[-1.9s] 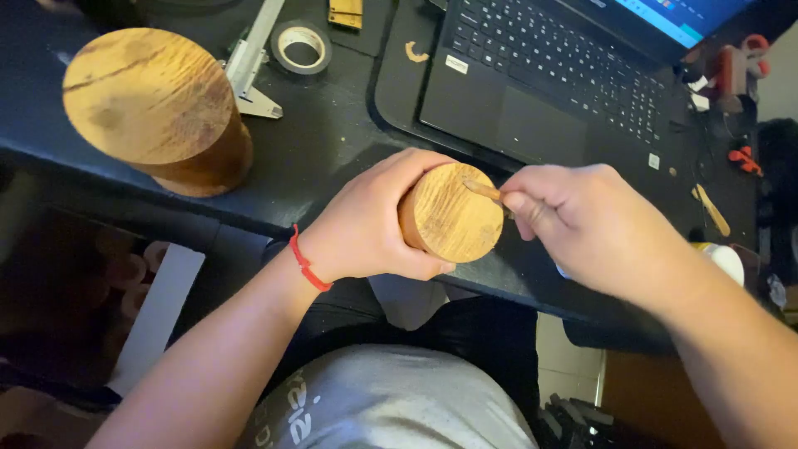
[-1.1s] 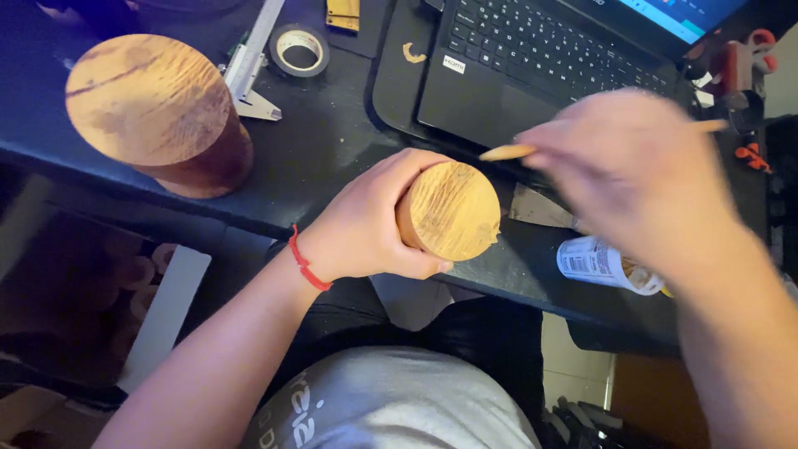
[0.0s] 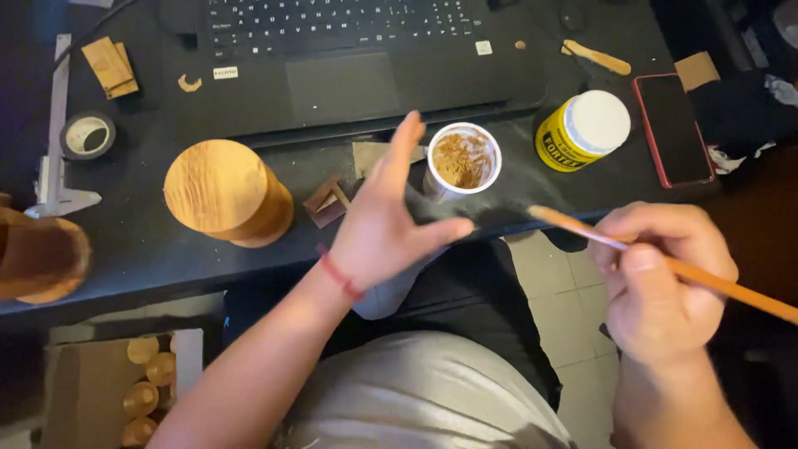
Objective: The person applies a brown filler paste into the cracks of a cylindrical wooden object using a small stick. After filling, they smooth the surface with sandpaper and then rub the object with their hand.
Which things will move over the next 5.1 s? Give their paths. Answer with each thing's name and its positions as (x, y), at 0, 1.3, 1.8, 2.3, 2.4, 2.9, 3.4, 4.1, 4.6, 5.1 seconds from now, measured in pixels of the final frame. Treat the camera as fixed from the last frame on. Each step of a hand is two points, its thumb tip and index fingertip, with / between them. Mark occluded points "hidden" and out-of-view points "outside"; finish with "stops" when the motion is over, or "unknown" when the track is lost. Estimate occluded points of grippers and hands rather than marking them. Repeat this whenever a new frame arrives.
smaller wooden cylinder: (228, 193) (228, 193) (228, 193) (228, 193) (228, 193) (240, 187) (251, 201) stops
long thin wooden stick: (673, 264) (533, 238) (592, 218) (530, 205) (493, 203) (353, 160) (355, 167) (361, 178) (353, 215) (306, 243)
white plastic cup of brown filler: (461, 162) (487, 219) (473, 195) (454, 175) stops
left hand: (471, 230)/(411, 117) (462, 221)/(490, 188) (474, 222)/(474, 161) (457, 220)/(409, 122) (429, 242)/(385, 158) (284, 231)/(192, 147) (275, 259)/(231, 161) (274, 259)/(237, 163) (272, 258)/(239, 162) (277, 254)/(234, 161)
right hand: (638, 249)/(617, 232) (507, 230)/(496, 226) (613, 216)/(595, 214) (593, 227)/(565, 212) (541, 219)/(514, 203) (393, 154)/(371, 153) (395, 171)/(369, 160) (390, 189)/(374, 175) (368, 228)/(338, 241) (315, 260)/(306, 235)

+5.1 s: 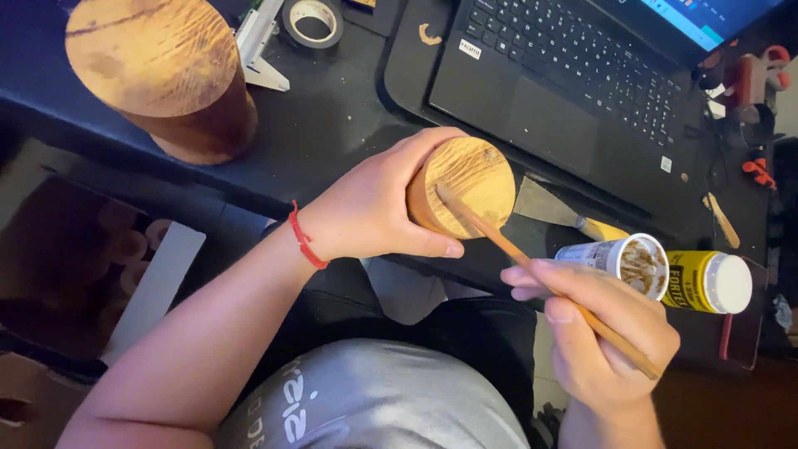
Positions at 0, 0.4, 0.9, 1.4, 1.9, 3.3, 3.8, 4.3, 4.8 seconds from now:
smaller wooden cylinder: (463, 190) (463, 190) (461, 193) (465, 191) (464, 191) (466, 438) outside outside outside
long thin wooden stick: (542, 277) (554, 271) (624, 225) (653, 224) (629, 219) (655, 403) outside outside outside
left hand: (457, 253)/(469, 145) (456, 255)/(468, 146) (453, 258)/(466, 145) (455, 255)/(475, 153) (455, 255)/(471, 147) outside/(485, 375) outside outside outside
right hand: (554, 301)/(539, 268) (580, 271)/(554, 246) (713, 236)/(652, 218) (671, 224)/(659, 209) (633, 212)/(627, 206) outside outside outside outside

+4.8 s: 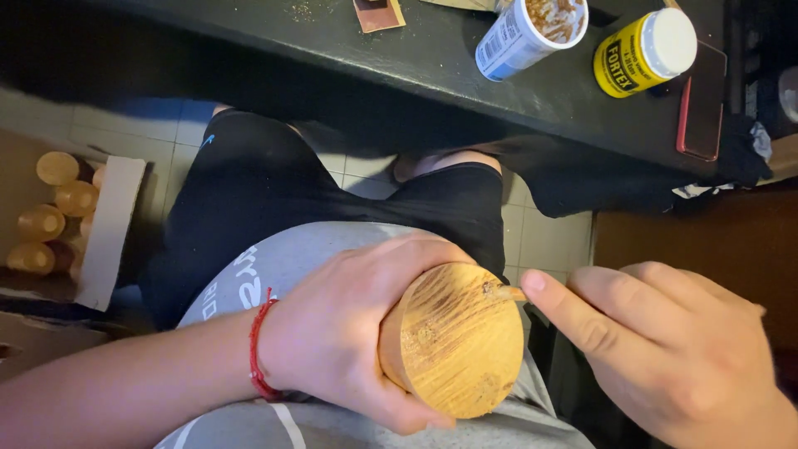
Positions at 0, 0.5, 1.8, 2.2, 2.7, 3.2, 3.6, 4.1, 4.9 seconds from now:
smaller wooden cylinder: (454, 339) (460, 355) (461, 363) stops
long thin wooden stick: (517, 294) (522, 311) (541, 322) (535, 319) (570, 317) (537, 313) (536, 318) (522, 323) (533, 322)
left hand: (441, 421)/(471, 276) (440, 428)/(477, 283) (442, 441)/(478, 284) (439, 441)/(475, 281) (435, 441)/(477, 282) (440, 444)/(480, 284) (443, 446)/(483, 286) (435, 447)/(475, 293) (436, 448)/(476, 284)
right hand: (584, 303)/(539, 277) (594, 336)/(550, 304) (608, 350)/(570, 295) (612, 352)/(562, 295) (661, 339)/(602, 311) (606, 321)/(567, 306) (612, 331)/(563, 313) (588, 347)/(548, 314) (590, 334)/(551, 297)

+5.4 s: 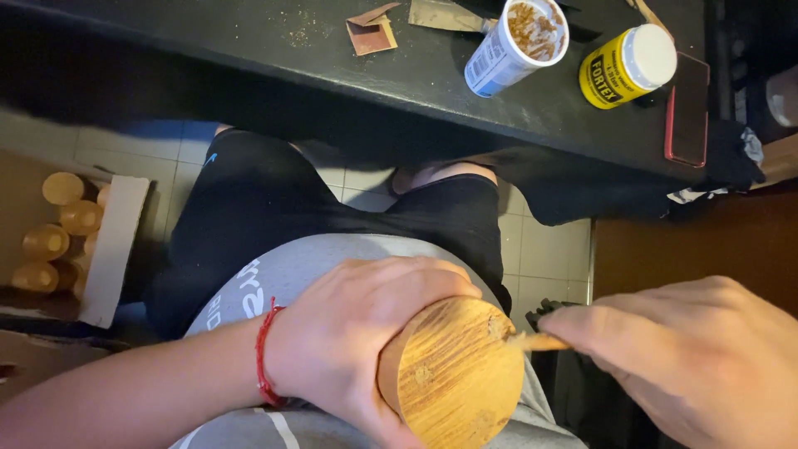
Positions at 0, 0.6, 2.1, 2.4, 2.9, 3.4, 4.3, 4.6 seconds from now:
long thin wooden stick: (549, 342) (530, 346) (517, 326) (507, 325) (557, 324) (519, 329) (537, 335) (520, 328)
left hand: outside/(469, 297) outside/(475, 316) outside/(471, 304) outside/(462, 297) (429, 442)/(463, 289) outside/(466, 306) stops
right hand: (583, 338)/(551, 326) (569, 341)/(535, 333) (542, 326)/(529, 316) (530, 325)/(518, 303) (566, 307)/(574, 308) (538, 313)/(555, 325) (561, 326)/(550, 317) (551, 329)/(536, 319)

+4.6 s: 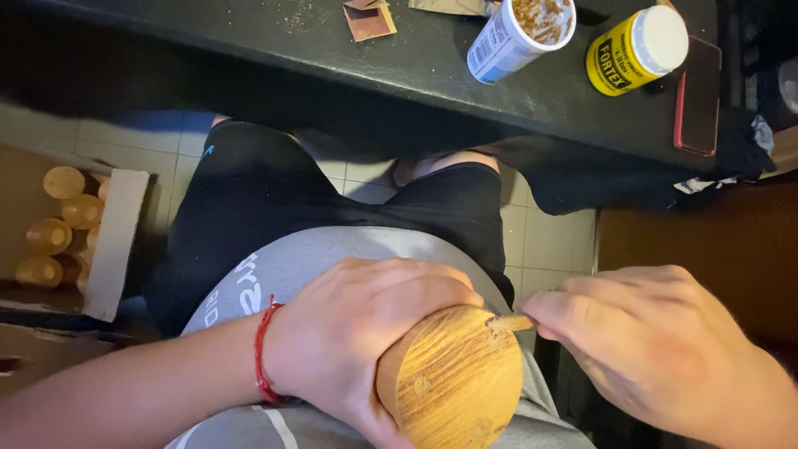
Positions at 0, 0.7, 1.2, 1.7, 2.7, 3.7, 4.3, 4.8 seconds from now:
smaller wooden cylinder: (453, 377) (452, 372) (446, 359) (446, 365) (447, 379) (450, 382) (453, 373) (461, 339)
long thin wooden stick: (521, 322) (519, 326) (500, 309) (512, 304) (504, 338) (510, 329) (567, 337) (505, 343)
left hand: outside/(471, 300) outside/(466, 291) (430, 431)/(454, 282) (428, 444)/(458, 283) outside/(462, 299) outside/(477, 310) (435, 447)/(475, 292) (458, 410)/(472, 275)
right hand: (554, 323)/(538, 312) (543, 331)/(529, 329) (508, 308)/(520, 295) (529, 300)/(532, 289) (536, 345)/(521, 333) (534, 335)/(518, 311) (595, 331)/(564, 323) (560, 327)/(515, 319)

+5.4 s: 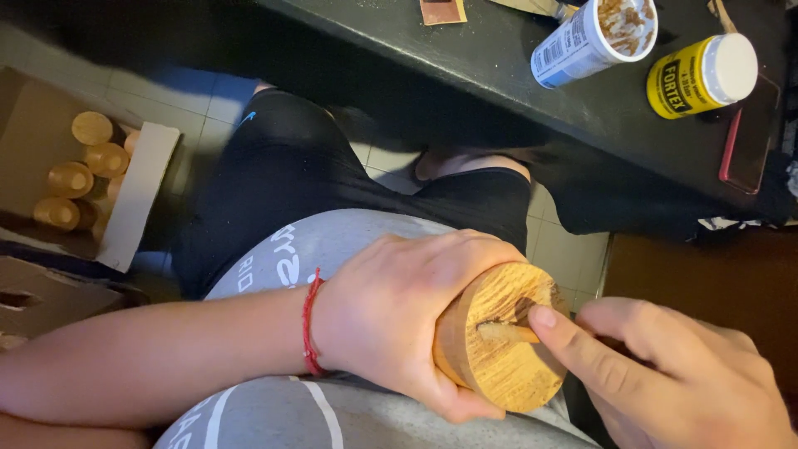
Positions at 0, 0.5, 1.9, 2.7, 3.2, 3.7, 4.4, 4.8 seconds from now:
smaller wooden cylinder: (504, 338) (511, 352) (484, 292) (481, 298) (484, 299) (484, 288) (480, 298) (485, 313)
long thin wooden stick: (520, 334) (531, 362) (507, 306) (497, 320) (500, 327) (531, 321) (508, 336) (515, 355)
left hand: (499, 405)/(518, 274) (507, 409)/(530, 279) (475, 348)/(494, 238) (468, 356)/(483, 234) (471, 356)/(487, 230) (478, 345)/(484, 222) (476, 349)/(481, 234) (483, 351)/(494, 249)
right hand: (590, 340)/(544, 305) (585, 395)/(559, 333) (587, 333)/(538, 309) (558, 348)/(521, 306) (524, 353)/(525, 310) (564, 329)/(550, 300) (529, 363)/(517, 338) (534, 380)/(512, 380)

